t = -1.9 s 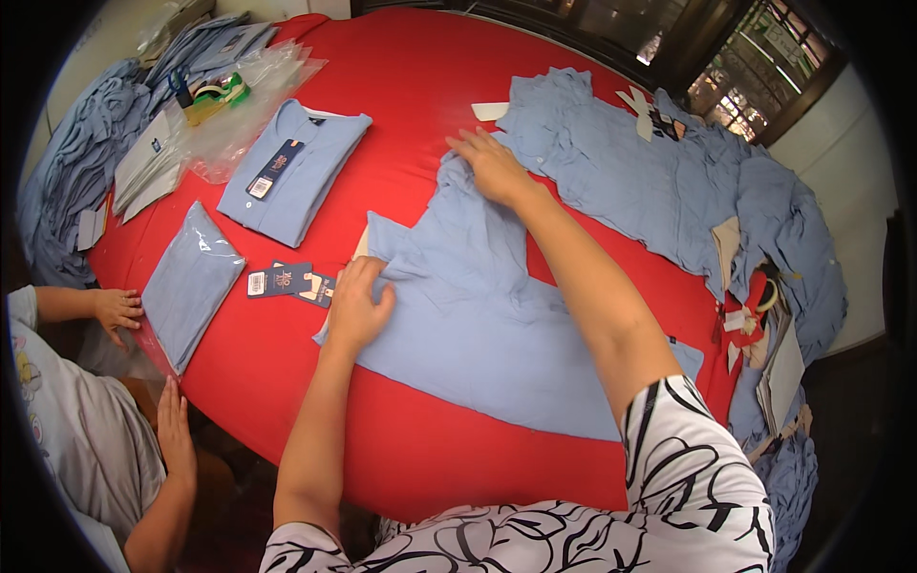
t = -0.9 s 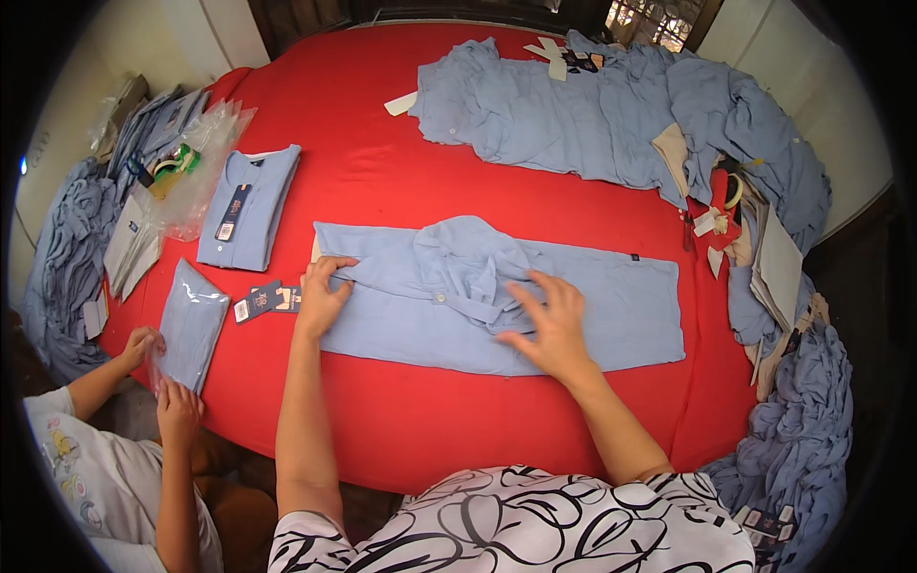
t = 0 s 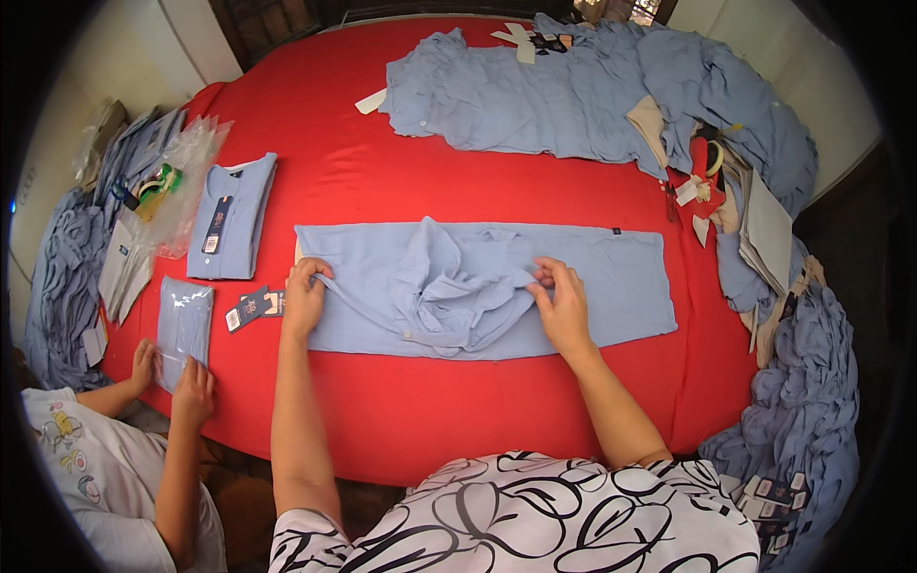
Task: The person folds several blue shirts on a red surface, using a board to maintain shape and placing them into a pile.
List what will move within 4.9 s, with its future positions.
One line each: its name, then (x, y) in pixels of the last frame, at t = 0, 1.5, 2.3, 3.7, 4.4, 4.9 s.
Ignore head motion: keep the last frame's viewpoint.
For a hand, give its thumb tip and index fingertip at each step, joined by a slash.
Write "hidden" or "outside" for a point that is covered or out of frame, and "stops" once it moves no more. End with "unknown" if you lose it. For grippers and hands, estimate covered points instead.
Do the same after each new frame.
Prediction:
light blue shirt with tags: (473, 289) (440, 288) (387, 276) (489, 312) (487, 319) (488, 325)
left hand: (317, 283)/(325, 270) (464, 293)/(473, 276) (357, 249)/(346, 245) (428, 366)/(415, 357) (440, 382)/(429, 376) (449, 395)/(434, 393)
right hand: (530, 288)/(536, 264) (579, 290)/(591, 278) (574, 296)/(567, 271) (520, 346)/(510, 332) (554, 366)/(558, 368) (555, 366)/(565, 382)

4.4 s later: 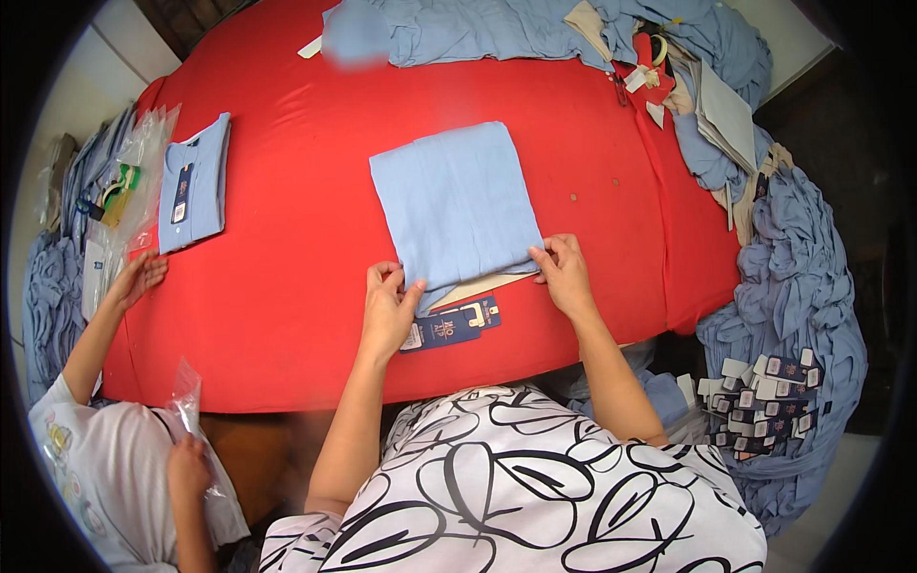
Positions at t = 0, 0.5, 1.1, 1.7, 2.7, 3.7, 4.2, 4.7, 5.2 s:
light blue shirt with tags: (456, 212) (458, 216) (459, 212) (460, 217) (488, 191) (478, 225) (455, 227) (224, 175) (204, 196)
light blue shirt with tags: (466, 29) (466, 29) (466, 29) (466, 29) (466, 29) (466, 29) (466, 29) (466, 29) (468, 7)
left hand: (422, 283)/(410, 281) (433, 292)/(418, 296) (447, 231)/(439, 209) (420, 167)/(426, 174) (352, 195)/(369, 182) (360, 291)/(341, 278) (408, 152)/(414, 138) (188, 143)/(193, 134) (330, 89)/(327, 84)
right hand: (533, 249)/(537, 253) (533, 248)/(547, 264) (525, 260)/(546, 248) (522, 261)/(542, 251) (607, 179)/(595, 152) (535, 156)/(532, 149) (510, 157)/(503, 151) (258, 112)/(255, 103) (479, 56)/(481, 54)

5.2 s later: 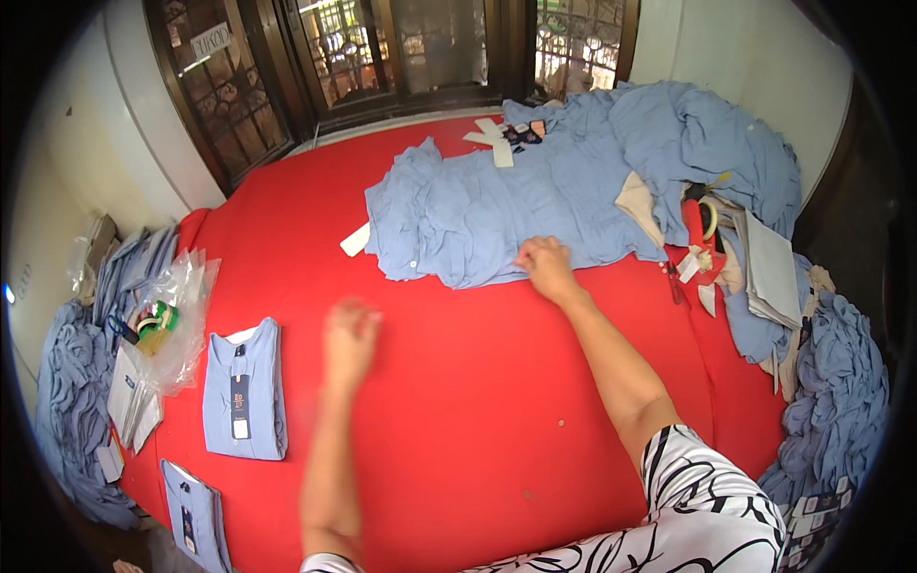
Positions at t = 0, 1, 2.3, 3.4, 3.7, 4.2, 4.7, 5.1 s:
light blue shirt with tags: (509, 215) outside hidden (495, 477) (491, 483) (504, 494) (503, 475) (512, 440)
left hand: (365, 317)/(361, 307) outside unknown
right hand: (521, 268)/(523, 266) (646, 515)/(647, 499) outside (643, 474)/(660, 448) (649, 489)/(650, 478) (668, 476)/(683, 453) (670, 463)/(683, 438) (621, 337)/(623, 314)

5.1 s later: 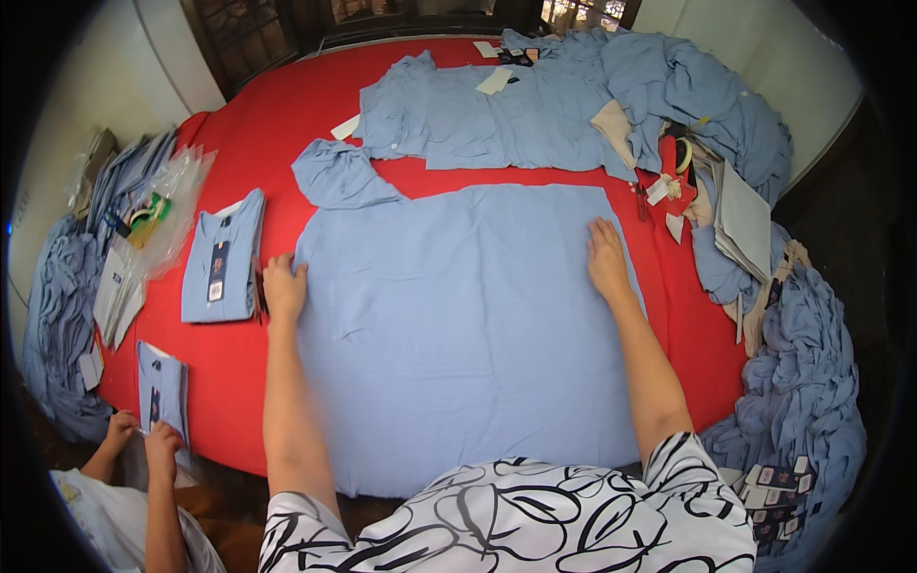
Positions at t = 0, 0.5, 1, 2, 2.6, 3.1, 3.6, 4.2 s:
light blue shirt with tags: (466, 322) (446, 319) (458, 322) (429, 330) (429, 331) (427, 334) (427, 329) (389, 350)
beige cardboard folding board: hidden hidden (749, 222) (325, 361) (316, 353) (307, 356) (300, 353) (320, 362)
left hand: (297, 272)/(283, 262) (267, 266)/(269, 253) (283, 262)/(270, 254) (267, 401)/(259, 395) (267, 400)/(261, 394) (265, 401)/(260, 396) (339, 344)/(308, 319) (347, 356)/(308, 333)
right hand: (584, 243)/(589, 222) (584, 211)/(595, 189) (738, 215)/(756, 210) (381, 279)/(376, 274) (372, 276)/(366, 270) (363, 278)/(355, 270) (364, 276)/(358, 271) (317, 274)/(312, 255)

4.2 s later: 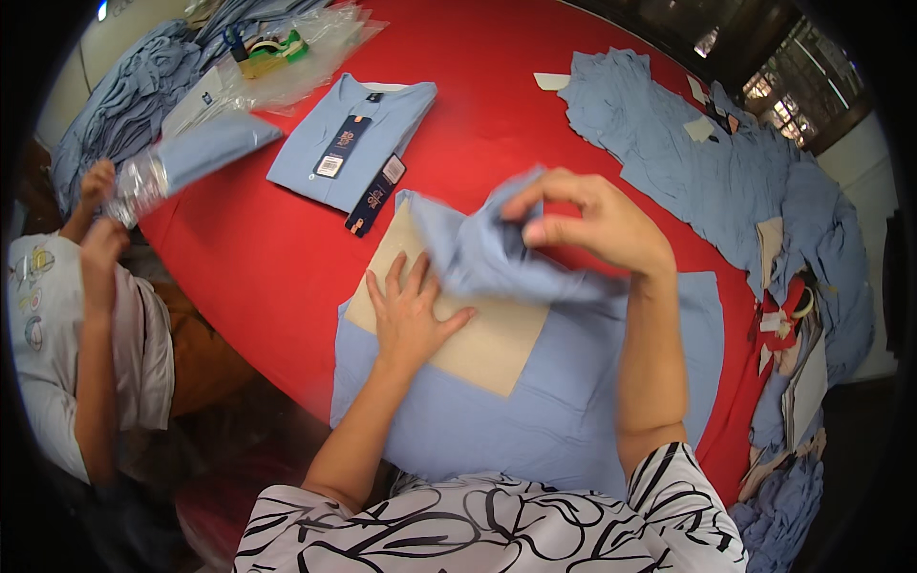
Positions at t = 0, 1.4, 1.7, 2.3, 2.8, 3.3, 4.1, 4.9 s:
light blue shirt with tags: (545, 351) (560, 387) (550, 387) (546, 401) (537, 391) (568, 354) (586, 349) (537, 320)
beige cardboard folding board: (466, 322) (409, 237) stops
left hand: (467, 313)/(438, 265) (434, 315)/(460, 276) (434, 315)/(452, 285) (451, 331)/(451, 276) (436, 302)/(431, 282) (431, 274)/(423, 251) (414, 246)/(406, 236) (433, 272)/(431, 246)
right hand: (521, 229)/(516, 202) (703, 371)/(719, 357) (690, 371)/(716, 355) (644, 390)/(658, 370) (407, 458)/(405, 447) (592, 474)/(607, 471) (724, 374)/(727, 375) (578, 150)/(559, 132)

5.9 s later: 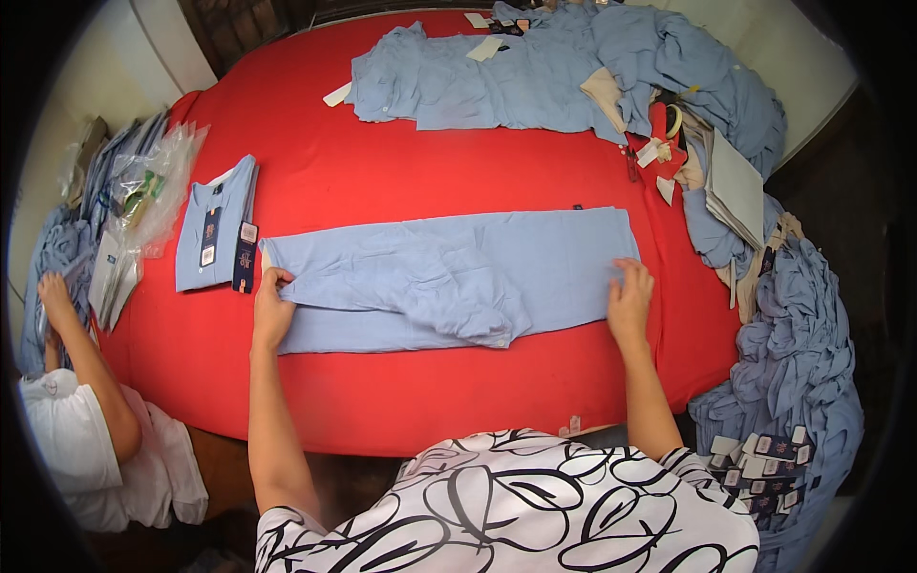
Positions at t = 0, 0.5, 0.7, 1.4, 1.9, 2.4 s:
light blue shirt with tags: (451, 281) (456, 280) (455, 283) (430, 282) (409, 285) (368, 290)
left hand: (289, 294)/(287, 280) (285, 293)/(283, 265) (390, 285)/(402, 256) (424, 239)/(421, 225) (461, 278)/(462, 263) (381, 263)/(358, 244)
right hand: (610, 283)/(619, 264) (616, 280)/(639, 268) (622, 273)/(636, 257) (539, 271)/(535, 226) (544, 270)/(551, 267) (555, 238)/(509, 242)

